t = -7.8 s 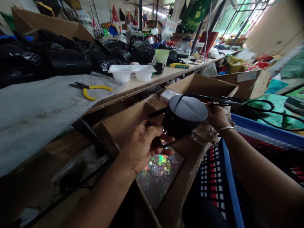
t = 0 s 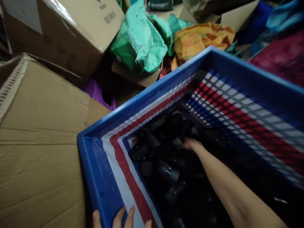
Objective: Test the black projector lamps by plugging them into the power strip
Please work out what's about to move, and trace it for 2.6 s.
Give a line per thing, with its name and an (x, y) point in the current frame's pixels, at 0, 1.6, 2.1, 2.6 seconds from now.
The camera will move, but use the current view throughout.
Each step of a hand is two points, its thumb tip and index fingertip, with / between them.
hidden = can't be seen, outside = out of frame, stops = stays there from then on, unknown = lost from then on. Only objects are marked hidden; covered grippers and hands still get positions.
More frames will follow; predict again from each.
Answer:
right hand: (182, 146)/(184, 141) (158, 160)/(158, 158) unknown

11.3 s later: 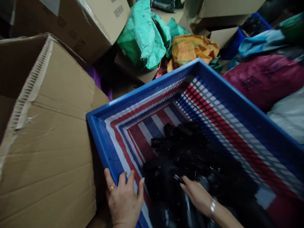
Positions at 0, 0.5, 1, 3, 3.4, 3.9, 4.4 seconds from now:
blue plastic crate with striped lining: (190, 155) (190, 155) (190, 155) (190, 155) (190, 155) (190, 155) outside
left hand: (139, 178)/(133, 171) (139, 179)/(132, 171) (139, 178)/(132, 171) (139, 178)/(134, 171) (141, 178)/(134, 170) (137, 180)/(133, 178) outside

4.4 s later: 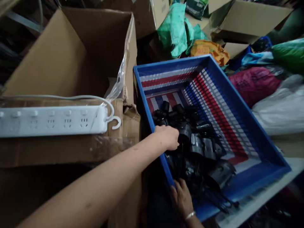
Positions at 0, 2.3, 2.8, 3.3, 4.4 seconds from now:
blue plastic crate with striped lining: (207, 133) outside stops

